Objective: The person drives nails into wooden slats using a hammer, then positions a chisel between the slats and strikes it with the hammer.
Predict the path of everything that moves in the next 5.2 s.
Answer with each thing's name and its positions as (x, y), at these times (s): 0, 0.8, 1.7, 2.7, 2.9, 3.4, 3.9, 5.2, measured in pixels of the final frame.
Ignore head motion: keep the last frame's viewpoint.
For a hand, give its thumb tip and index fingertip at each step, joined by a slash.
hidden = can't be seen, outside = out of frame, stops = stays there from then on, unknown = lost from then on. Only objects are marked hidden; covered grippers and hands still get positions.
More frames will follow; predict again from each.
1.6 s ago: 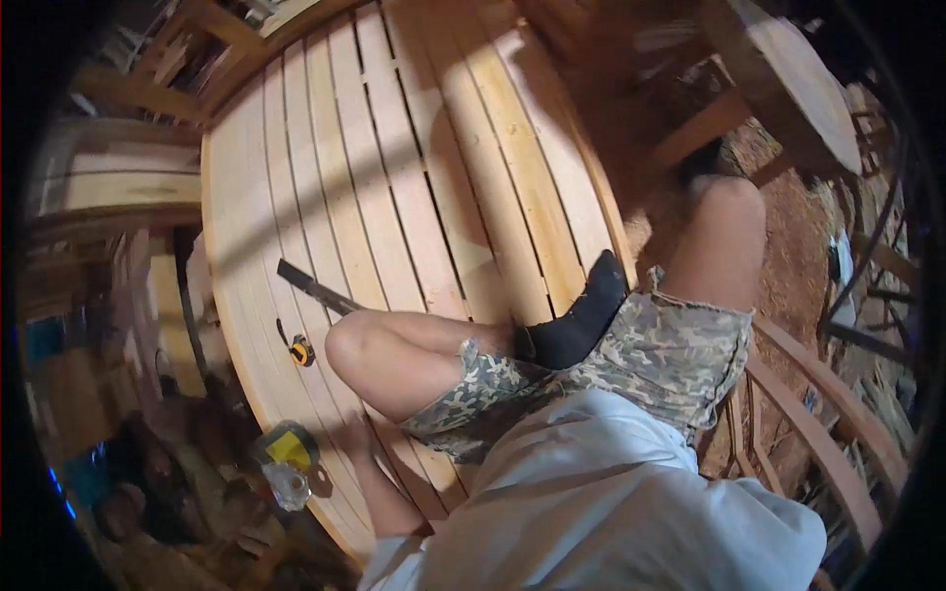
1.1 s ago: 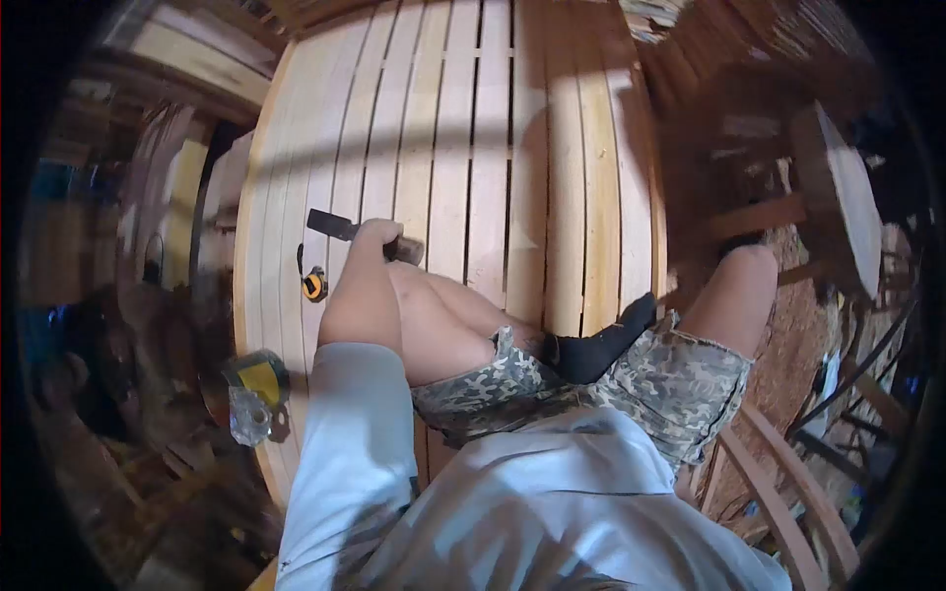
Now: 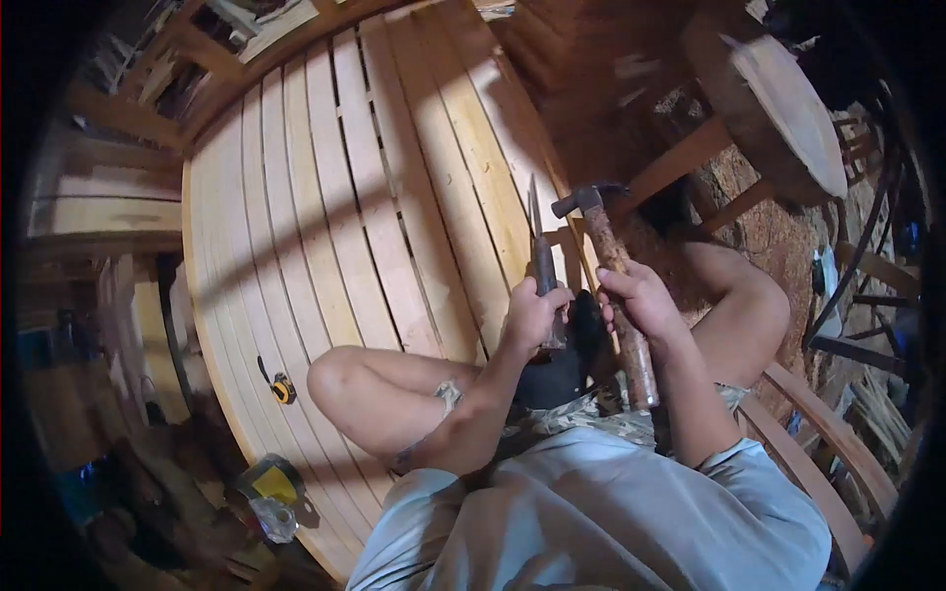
claw hammer: (615, 278) (618, 283) (581, 293) (593, 295) (602, 285) (545, 202) (546, 198) (534, 201)
left hand: (567, 292)/(561, 292) (560, 276)/(566, 279) (559, 301)/(565, 297) (557, 300)/(574, 306) (551, 302)/(568, 304) (551, 304)/(568, 301) (554, 304)/(571, 301) (560, 292)/(562, 285)
right hand: (601, 273)/(604, 280) (606, 289)/(606, 281) (572, 357)/(576, 341) (580, 336)/(578, 340) (596, 328)/(593, 331) (562, 228)/(569, 239) (566, 219)/(572, 225) (551, 214)/(561, 225)

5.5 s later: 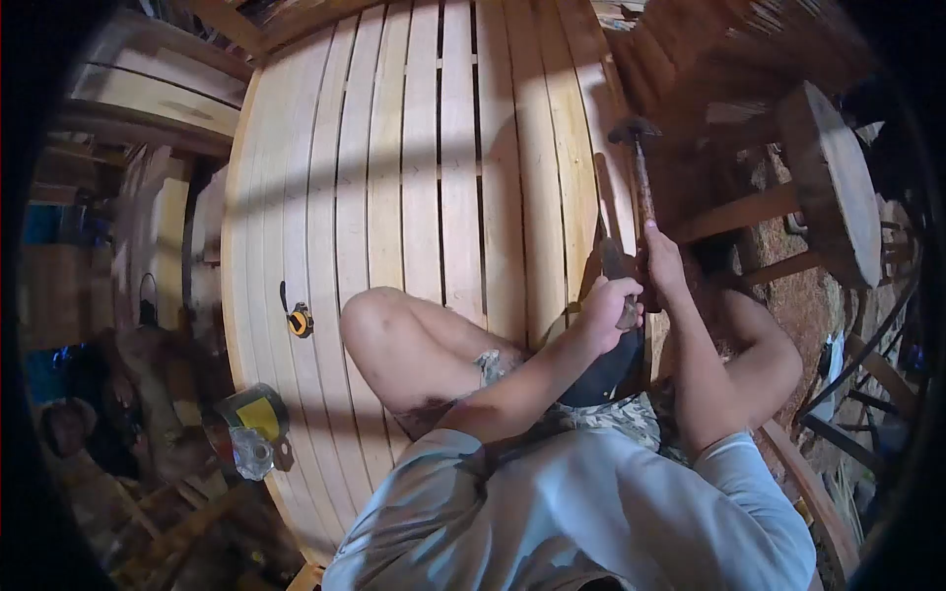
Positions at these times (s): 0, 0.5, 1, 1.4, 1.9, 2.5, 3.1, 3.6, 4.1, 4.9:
wooden-handled chisel: (615, 266) (607, 260) (589, 261) (564, 250) (567, 253) (566, 250) stops
claw hammer: (646, 207) (654, 236) (653, 241) (653, 233) (655, 239) (653, 233) (609, 203) (620, 204) (601, 198) (584, 206)
left hand: (639, 286)/(635, 291) (626, 317)/(626, 307) (600, 296)/(600, 291) (565, 272)/(568, 275) stops
right hand: (646, 223)/(638, 246) (643, 263)/(646, 267) (641, 264)/(644, 267) (641, 263)/(646, 266) (642, 263)/(646, 266) (638, 264)/(644, 268) (622, 235)/(618, 256) (626, 243)/(623, 265) (614, 241)/(612, 263) (597, 231)/(602, 244)

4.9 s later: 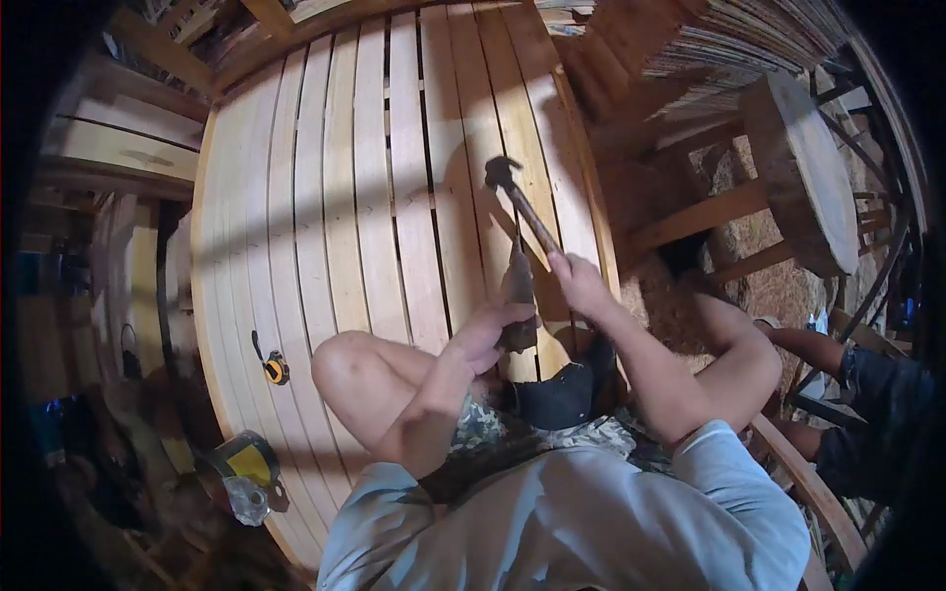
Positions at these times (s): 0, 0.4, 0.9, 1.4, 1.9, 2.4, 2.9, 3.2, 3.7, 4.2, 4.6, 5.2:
wooden-handled chisel: (519, 278) (519, 280) (524, 288) (493, 304) (485, 312) (484, 292) (448, 305) (448, 298) (444, 290) (454, 281) (447, 283) (443, 284)
claw hammer: (540, 232) (537, 223) (569, 243) (583, 255) (582, 255) (582, 259) (583, 263) (577, 261) (580, 257) (581, 260) (581, 258) (568, 251)
left hand: (528, 307)/(534, 310) (528, 303)/(533, 307) (539, 314)/(544, 308) (518, 344)/(511, 326) (511, 344)/(509, 337) (489, 270)/(490, 273) (440, 298)/(463, 289) (449, 301)/(459, 299) (460, 306)/(464, 306) (467, 295)/(470, 297) (450, 292)/(455, 295) (455, 297)/(455, 299)
right hand: (555, 257)/(562, 267) (553, 250)/(560, 263) (572, 258)/(568, 281) (564, 280)/(571, 288) (561, 281)/(569, 287) (562, 282)/(567, 287) (561, 287)/(569, 295) (558, 291)/(568, 288) (561, 285)/(568, 288) (560, 284)/(568, 289) (562, 288)/(573, 288) (548, 285)/(557, 284)

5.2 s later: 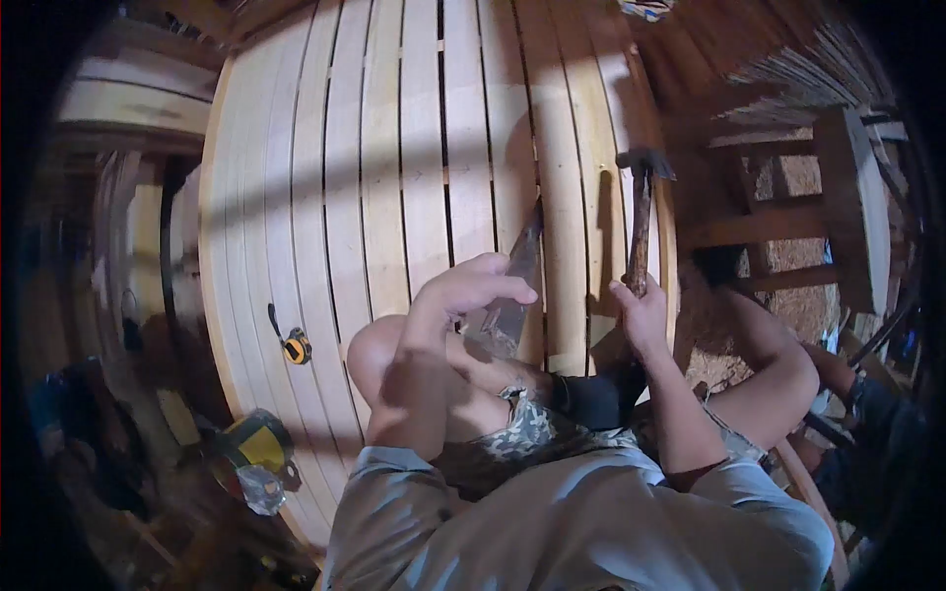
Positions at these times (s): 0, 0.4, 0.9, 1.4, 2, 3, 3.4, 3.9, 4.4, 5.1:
wooden-handled chisel: (516, 275) (518, 279) (521, 276) (519, 276) (524, 272) (501, 332) (402, 295) (410, 280) stops
claw hammer: (640, 248) (585, 220) (566, 224) (560, 211) (578, 220) (617, 244) (613, 239) (613, 236) (582, 216) (467, 212)
left hand: (532, 293)/(526, 291) (527, 295)/(519, 292) (533, 293)/(517, 293) (537, 290)/(522, 293) (540, 295)/(528, 291) (515, 365)/(518, 344) (413, 311)/(419, 304) (427, 285)/(419, 283) (436, 283)/(431, 283) (434, 282)/(432, 282)
right hand: (617, 282)/(622, 280) (595, 266)/(586, 270) (586, 257)/(581, 271) (572, 240)/(576, 255) (586, 237)/(578, 260) (601, 258)/(601, 277) (600, 250)/(599, 275) (597, 252)/(597, 272) (566, 271)/(571, 273) (486, 227)/(497, 242)

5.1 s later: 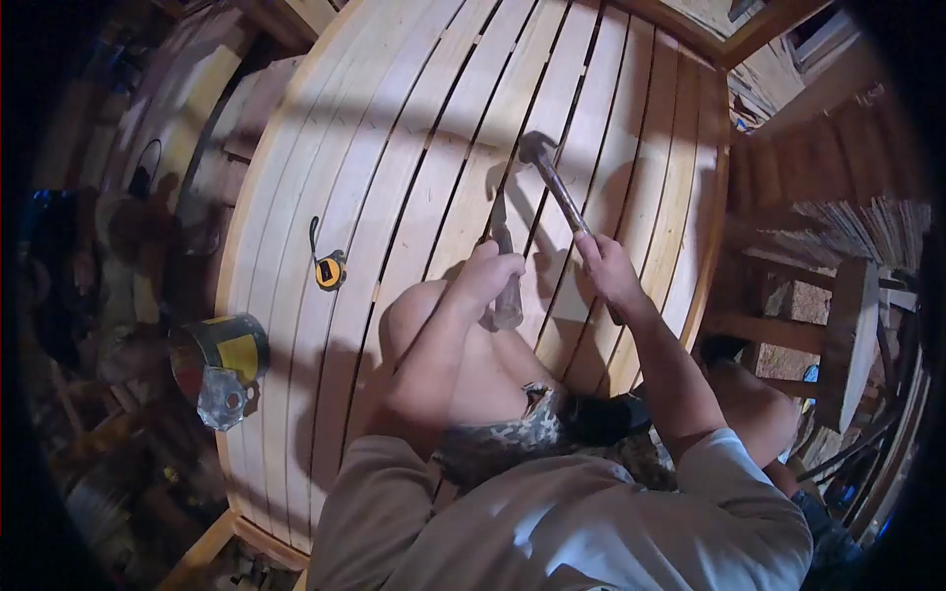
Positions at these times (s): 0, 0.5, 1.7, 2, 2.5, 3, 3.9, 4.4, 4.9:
wooden-handled chisel: (503, 251) (503, 250) (509, 285) (589, 309) (570, 268) (575, 281) (573, 291) stops
claw hammer: (571, 217) (582, 212) (659, 323) (659, 319) (655, 317) (653, 316) (608, 306) (607, 304) (613, 309)
left hand: (520, 263)/(515, 262) (520, 263)/(515, 262) (507, 305)/(517, 297) (586, 333)/(588, 321) (572, 263)/(585, 259) (589, 297)/(588, 278) (588, 319)/(581, 317) stops
right hand: (583, 236)/(582, 254) (586, 238)/(581, 258) (640, 330)/(636, 341) (638, 328)/(634, 341) (637, 323)/(633, 334) (634, 325)/(631, 336) (616, 315)/(600, 329) (606, 319)/(596, 331) (607, 322)/(595, 332)

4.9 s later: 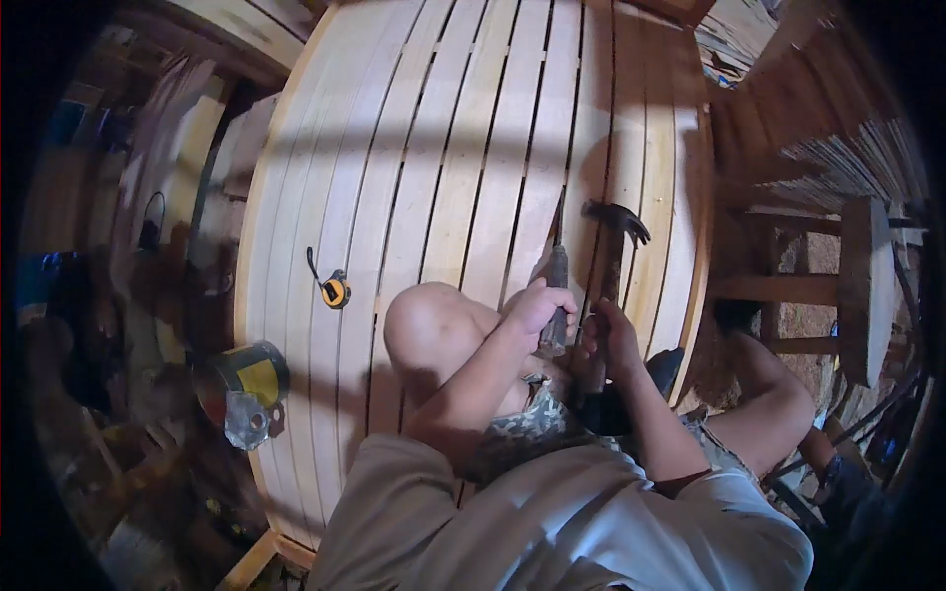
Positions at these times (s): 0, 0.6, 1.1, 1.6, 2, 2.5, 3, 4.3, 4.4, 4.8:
wooden-handled chisel: (557, 275) (556, 272) (556, 268) (558, 264) (559, 264) (561, 265) (562, 285) (605, 280) stops
claw hammer: (606, 288) (597, 286) (639, 212) (591, 221) (592, 225) (598, 211) (647, 267) (667, 298) (684, 303) (664, 298)
left hand: (573, 302)/(569, 304) (574, 304)/(570, 305) (576, 294)/(576, 296) (578, 294)/(576, 292) (575, 292)/(576, 292) (575, 290)/(576, 294) (575, 320)/(570, 321) (621, 285)/(616, 289) stops
right hand: (601, 302)/(591, 314) (595, 305)/(589, 317) (613, 263)/(618, 249) (595, 236)/(599, 244) (596, 246)/(604, 244) (598, 229)/(604, 239) (634, 285)/(627, 293) (676, 278)/(665, 287) (699, 276)/(687, 283) (675, 278)/(664, 287)

